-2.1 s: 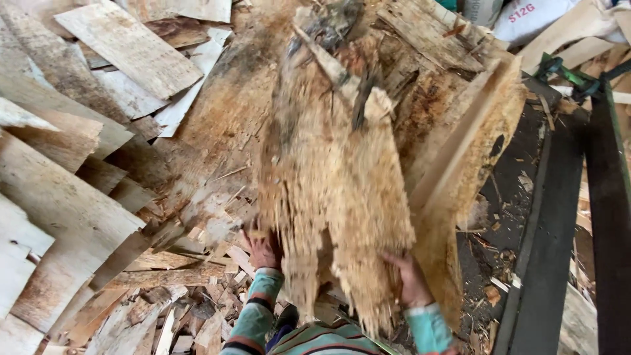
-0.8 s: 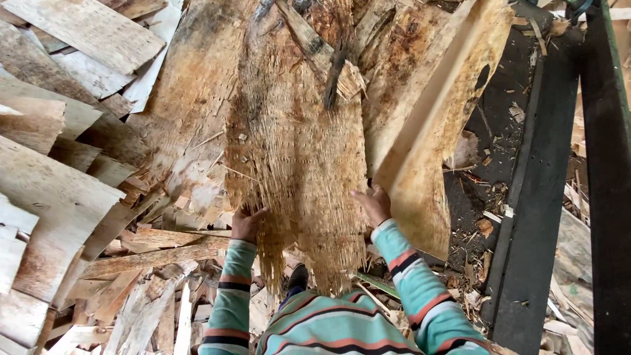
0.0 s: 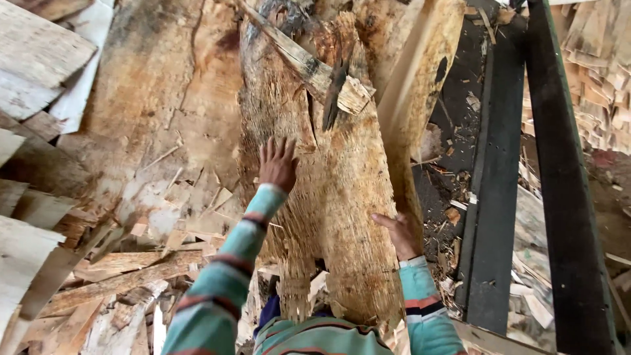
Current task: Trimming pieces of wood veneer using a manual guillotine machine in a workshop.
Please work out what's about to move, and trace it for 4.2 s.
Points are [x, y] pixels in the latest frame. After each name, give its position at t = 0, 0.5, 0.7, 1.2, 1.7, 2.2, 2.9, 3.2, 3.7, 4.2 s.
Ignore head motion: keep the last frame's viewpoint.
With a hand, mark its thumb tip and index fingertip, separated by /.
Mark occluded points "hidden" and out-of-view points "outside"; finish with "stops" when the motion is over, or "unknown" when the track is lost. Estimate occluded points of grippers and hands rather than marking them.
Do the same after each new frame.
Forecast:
wide ragged veneer sheet: [286, 163] [288, 150] [283, 140] [290, 150] [288, 166] stops
narrow veneer strip: [355, 177] [353, 180] [371, 177] [464, 222] [523, 287] [531, 271] [504, 241] [486, 227] [493, 223] [490, 207]
green guillotine blade lever: [564, 168] [564, 168] [564, 168] [564, 168] [564, 168] [564, 168] [564, 168] outside outside outside
grey bark-covered veneer scrap: [306, 64] [306, 64] [324, 66] [340, 53] stops
left hand: [297, 160]/[291, 138] [310, 155]/[305, 135] [308, 155]/[303, 136] [310, 164]/[306, 144] outside/[486, 315] [466, 317]/[467, 310] [435, 288]/[431, 279] [438, 287]/[431, 273] [451, 288]/[435, 264] [449, 272]/[431, 259]
right hand: [375, 214]/[389, 224] [365, 214]/[362, 218] [380, 218]/[378, 215] [474, 305]/[470, 301] [524, 344]/[520, 333] [462, 321]/[468, 294] outside/[474, 347] outside outside outside

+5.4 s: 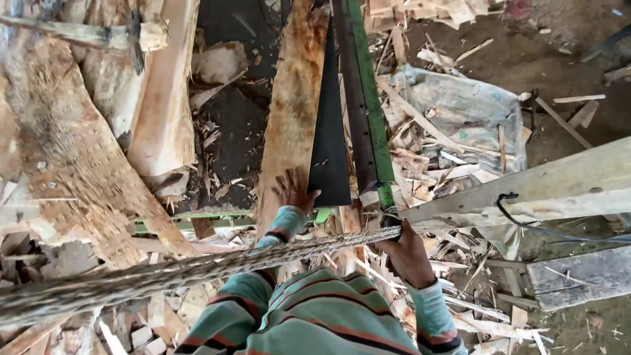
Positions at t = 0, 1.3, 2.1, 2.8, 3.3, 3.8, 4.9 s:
narrow veneer strip: [294, 113] [309, 129] [318, 115] [316, 111] [316, 120] [297, 133] [206, 214]
green guillotine blade lever: [363, 94] [362, 96] [353, 97] [349, 113] [355, 107] [360, 106] [349, 115]
left hand: [317, 191]/[295, 167] [302, 177]/[296, 159] [309, 164]/[299, 148] [306, 160]/[297, 146] [310, 156]/[296, 145] [283, 172]/[282, 162] [164, 261]/[180, 234]
right hand: [379, 241]/[387, 226] [377, 240]/[385, 222] [374, 235]/[379, 222] [358, 245]/[363, 236] [374, 241]/[377, 229] [375, 238]/[380, 224] [275, 161]/[273, 153]

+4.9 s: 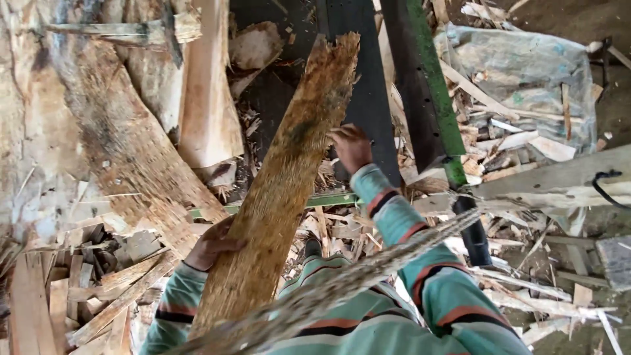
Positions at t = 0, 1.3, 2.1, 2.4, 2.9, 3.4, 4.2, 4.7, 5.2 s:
narrow veneer strip: [276, 197] [202, 216] [220, 123] [223, 128] [218, 126] [219, 95] [187, 98] [322, 85] [303, 95]
green guillotine blade lever: [422, 74] [422, 74] [442, 80] [444, 77] [408, 81] [475, 70] [463, 73] [463, 73] [471, 82]
left hand: [240, 243]/[249, 216] [230, 273]/[239, 253] [234, 135]/[230, 133] [249, 137]/[241, 131] [240, 140]/[245, 136] [244, 116]/[241, 112] [207, 117]/[222, 113] [312, 106]/[313, 101] [262, 121]/[256, 108]
right hand: [333, 138]/[331, 129] [306, 177]/[303, 179] [470, 227]/[466, 202] [473, 222]/[482, 215] [426, 217]/[429, 204] [473, 215]/[479, 206] [490, 214]/[465, 197] [380, 252]/[382, 243] [508, 225]/[484, 206]

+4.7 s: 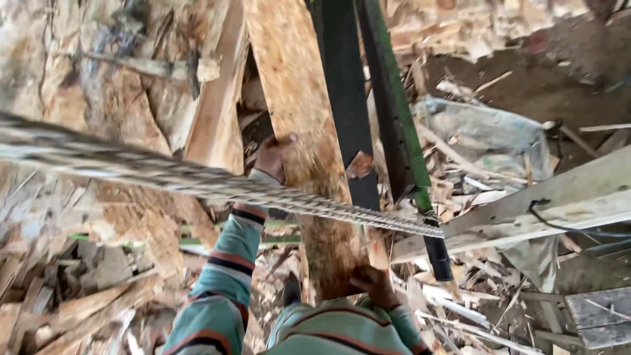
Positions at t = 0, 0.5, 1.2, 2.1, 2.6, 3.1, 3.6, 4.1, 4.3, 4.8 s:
narrow veneer strip: [304, 128] [288, 136] [207, 200] [222, 170] [228, 160] [271, 178] [301, 148] [304, 126] [284, 130] [279, 135]
green guillotine blade lever: [392, 104] [401, 116] [398, 124] [382, 124] [387, 120] [389, 112] [400, 102] [391, 108] [386, 111] [375, 114]
left hand: [294, 143]/[296, 140] [252, 154]/[247, 144] [218, 187]/[215, 172] [293, 162]/[296, 146] [298, 156]/[298, 144] [290, 156]/[289, 147] [315, 121]/[304, 109] [290, 91]/[275, 83] [287, 166]/[280, 156] [295, 214]/[267, 207]
right hand: [352, 283]/[354, 275] [454, 245]/[435, 231] [419, 249]/[421, 233] [403, 239]/[411, 226] [414, 234]/[410, 225] [409, 240]/[417, 223] [414, 237]/[421, 223] [423, 240]/[422, 224] [421, 241]/[421, 227] [420, 246]/[422, 235]

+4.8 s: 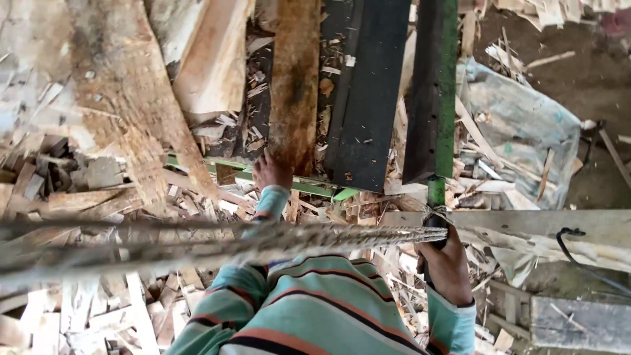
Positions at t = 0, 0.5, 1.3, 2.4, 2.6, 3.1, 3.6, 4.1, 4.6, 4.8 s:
wide ragged veneer sheet: [123, 79] [123, 79] [123, 79] [123, 79] [123, 79] [123, 79] [123, 79] [152, 64] [193, 136] [195, 141]
narrow veneer strip: [296, 64] [303, 74] [352, 75] [349, 85] [353, 66] [52, 148] outside stops
green guillotine blade lever: [434, 84] [444, 91] [437, 91] [428, 89] [436, 64] [437, 58] [439, 53] [419, 43] stops
left hand: [293, 162]/[264, 147] [280, 145]/[275, 136] [351, 160]/[337, 141] [333, 172]/[332, 167] [317, 187]/[320, 178] [176, 242]/[179, 234] outside [149, 173]/[156, 169] [194, 266]/[199, 255] [201, 276]/[209, 268]

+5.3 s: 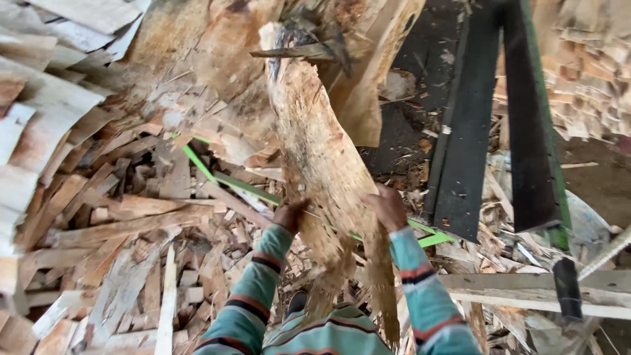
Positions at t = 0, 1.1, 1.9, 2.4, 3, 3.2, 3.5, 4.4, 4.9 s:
wide ragged veneer sheet: [320, 163] [345, 137] [301, 148] [289, 160] [305, 145] [306, 140] [307, 166] [439, 160] [424, 162]
green guillotine blade lever: [532, 123] [532, 123] [532, 123] [532, 123] [532, 123] [532, 123] [532, 123] [532, 123] [603, 114]
grey bark-covered veneer scrap: [311, 49] [430, 68] [426, 71] [456, 56] hidden hidden hidden hidden hidden
left hand: [302, 197]/[302, 188] [319, 173]/[315, 161] [283, 162]/[278, 155] [273, 186]/[267, 185] [283, 167]/[273, 159] [288, 163]/[279, 151] [296, 176]/[289, 162] [422, 187]/[429, 174] [413, 181]/[408, 175]
right hand: [364, 195]/[368, 186] [400, 217]/[410, 208] [421, 100]/[406, 104] [456, 55]/[451, 55] [429, 156]/[423, 159] [364, 210]/[364, 205] [364, 235]/[360, 225] [476, 255]/[478, 249] [546, 256]/[537, 240]

